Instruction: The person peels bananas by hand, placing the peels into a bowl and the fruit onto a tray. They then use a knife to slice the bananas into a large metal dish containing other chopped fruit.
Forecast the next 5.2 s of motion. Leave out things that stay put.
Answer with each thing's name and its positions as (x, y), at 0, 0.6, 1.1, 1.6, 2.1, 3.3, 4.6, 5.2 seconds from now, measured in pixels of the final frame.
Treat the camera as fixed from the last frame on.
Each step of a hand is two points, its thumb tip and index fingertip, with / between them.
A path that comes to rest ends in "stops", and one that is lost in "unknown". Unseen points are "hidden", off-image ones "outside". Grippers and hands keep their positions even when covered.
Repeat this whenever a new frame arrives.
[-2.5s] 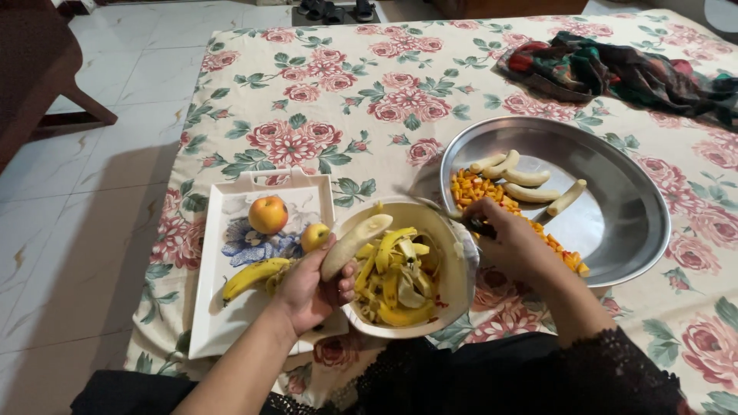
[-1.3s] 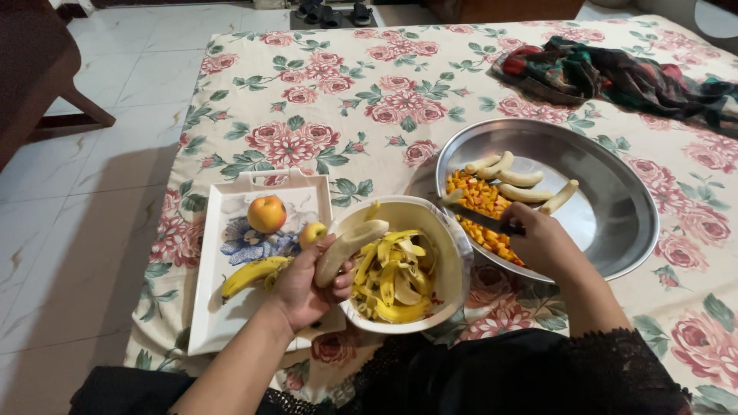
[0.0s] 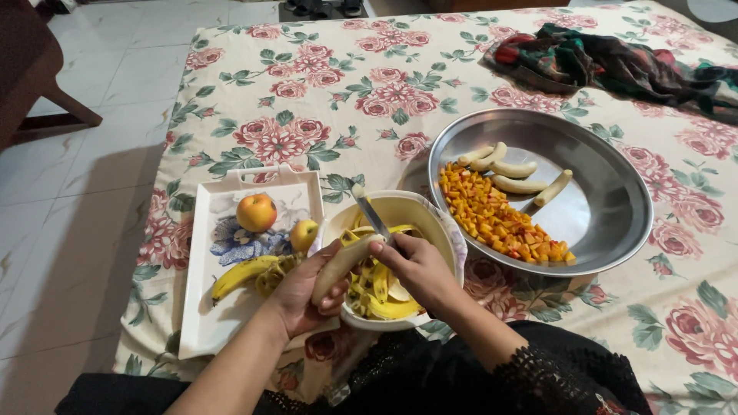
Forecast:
kitchen knife with black handle: (381, 227) (425, 216) (469, 213) (503, 219) (481, 239) (407, 240) (454, 232) (312, 277)
peeled banana: (343, 263) (338, 256) (338, 254) (337, 250) (339, 249) (372, 246) (550, 215) (550, 215)
yellow banana: (243, 272) (243, 272) (243, 272) (243, 272) (243, 272) (243, 272) (256, 267) (237, 249)
banana bunch stalk: (273, 277) (273, 277) (273, 277) (273, 277) (273, 277) (273, 277) (286, 272) (269, 262)
left hand: (334, 244)/(353, 266) (328, 236)/(348, 262) (329, 235)/(350, 260) (326, 231)/(350, 252) (326, 230)/(352, 250) (370, 270)/(369, 237) (258, 275)/(265, 250) (257, 261)/(241, 236)
right hand: (375, 247)/(379, 262) (442, 213)/(449, 226) (480, 229)/(464, 215) (536, 235)/(499, 219) (500, 238)/(489, 231) (380, 252)/(377, 254) (455, 216)/(448, 217) (324, 301)/(317, 262)

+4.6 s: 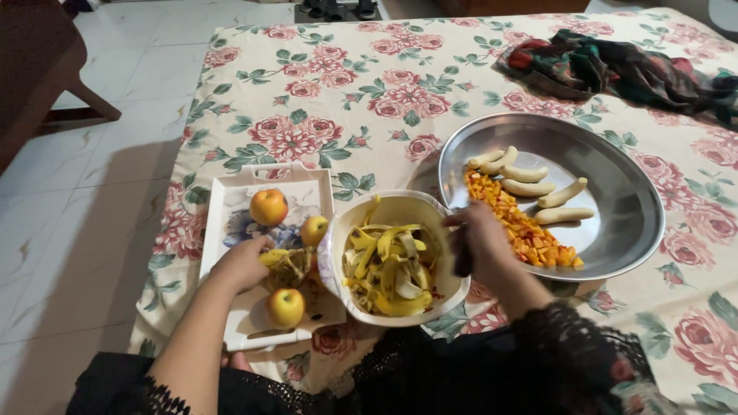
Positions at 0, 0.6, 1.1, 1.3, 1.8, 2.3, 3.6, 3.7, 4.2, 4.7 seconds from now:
kitchen knife with black handle: (458, 231) (316, 271) (317, 265) (311, 267) (298, 278) (354, 234) (422, 203) (425, 205) (366, 238) (377, 222)
yellow banana: (261, 261) (243, 241) (255, 234) (253, 228) (262, 217) (285, 246) (295, 227) (294, 226) (329, 229) (330, 227)
banana bunch stalk: (291, 265) (270, 255) (265, 264) (256, 266) (242, 264) stops
left hand: (263, 269)/(270, 244) (262, 254)/(247, 229) (285, 243)/(270, 222) (284, 235)/(272, 214) (285, 217)/(269, 206) (286, 210)/(304, 215) (284, 213)/(284, 210) (280, 214)/(280, 210) (316, 222)/(323, 209) (309, 220)/(318, 209)
right hand: (459, 215)/(452, 216) (328, 295)/(321, 256) (326, 286)/(320, 255) (322, 287)/(316, 255) (309, 303)/(303, 267) (348, 260)/(351, 248) (411, 229)/(417, 233) (417, 234)/(424, 233) (347, 270)/(383, 254) (371, 238)/(387, 252)

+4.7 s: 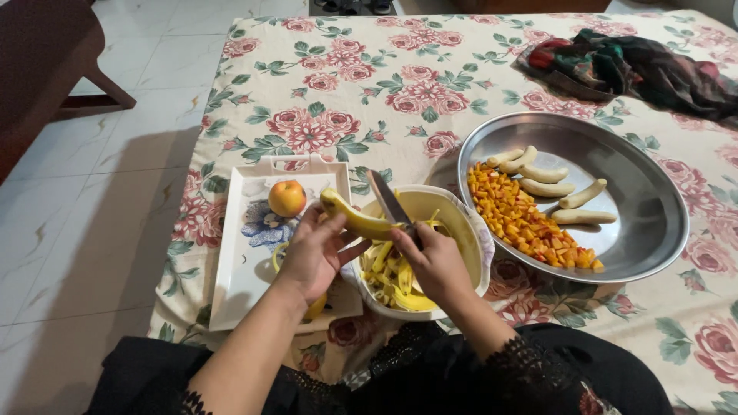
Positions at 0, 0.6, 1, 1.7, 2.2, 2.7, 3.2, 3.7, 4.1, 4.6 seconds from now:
kitchen knife with black handle: (399, 217) (400, 214) (379, 235) (424, 212) (399, 229) (401, 230) (395, 234) (409, 224) (436, 218) (420, 215)
yellow banana: (355, 220) (362, 253) (350, 236) (334, 234) (354, 273) (353, 273) (353, 272) (321, 221) (311, 209) (349, 249)
left hand: (333, 212)/(341, 202) (365, 243)/(375, 237) (348, 230)/(359, 219) (329, 218)/(341, 216) (369, 251)/(383, 248) (368, 253)/(382, 248) (365, 251)/(378, 246) (311, 209)/(314, 203) (295, 202)/(295, 198) (345, 220)/(360, 221)
right hand: (393, 232)/(407, 248) (402, 234)/(417, 241) (382, 253)/(400, 260) (432, 214)/(446, 234) (390, 258)/(412, 241) (389, 256)/(413, 238) (389, 251)/(412, 252) (403, 239)/(418, 254) (424, 230)/(454, 245) (402, 244)/(426, 229)

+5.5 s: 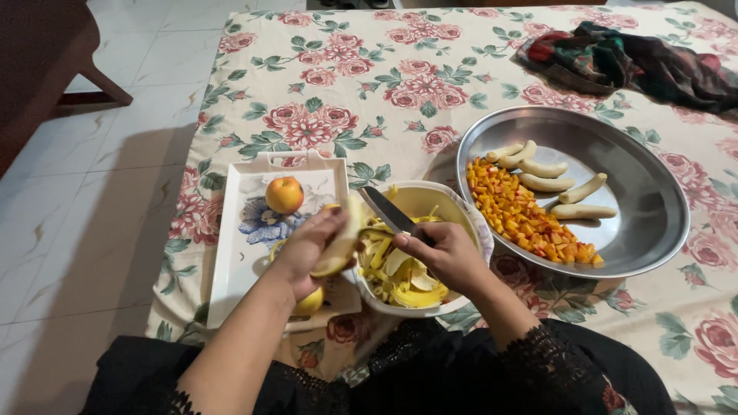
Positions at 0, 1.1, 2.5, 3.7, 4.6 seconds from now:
kitchen knife with black handle: (405, 224) (464, 192) (413, 214) (453, 191) (429, 214)
yellow banana: (343, 240) (309, 224) (352, 257) (330, 226) (361, 241)
left hand: (341, 212)/(353, 211) (307, 195)/(316, 198) (367, 235)/(383, 232) (320, 203)/(344, 202) (361, 224)/(372, 215)
right hand: (397, 241)/(411, 257) (451, 203)/(474, 231) (397, 232)/(402, 226) (437, 204)/(453, 220) (400, 231)/(410, 217)

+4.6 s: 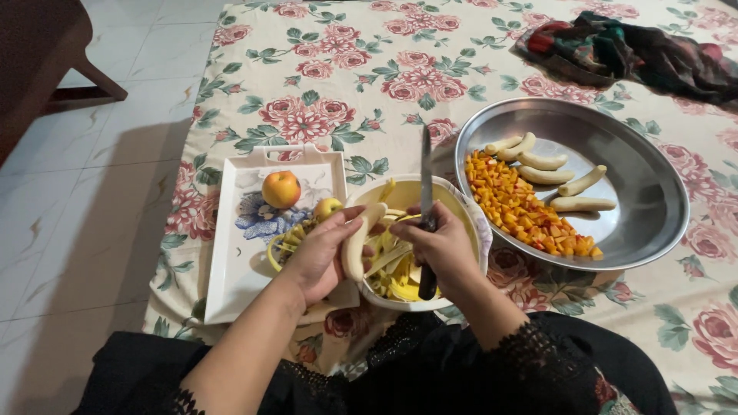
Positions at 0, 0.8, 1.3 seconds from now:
kitchen knife with black handle: (427, 210) (451, 194) (469, 213)
yellow banana: (357, 239) (336, 232) (235, 213)
left hand: (357, 221)/(368, 212) (334, 216)/(345, 217) (237, 225)/(232, 211)
right hand: (397, 227)/(407, 213) (439, 222)/(453, 209) (464, 234)/(480, 208)

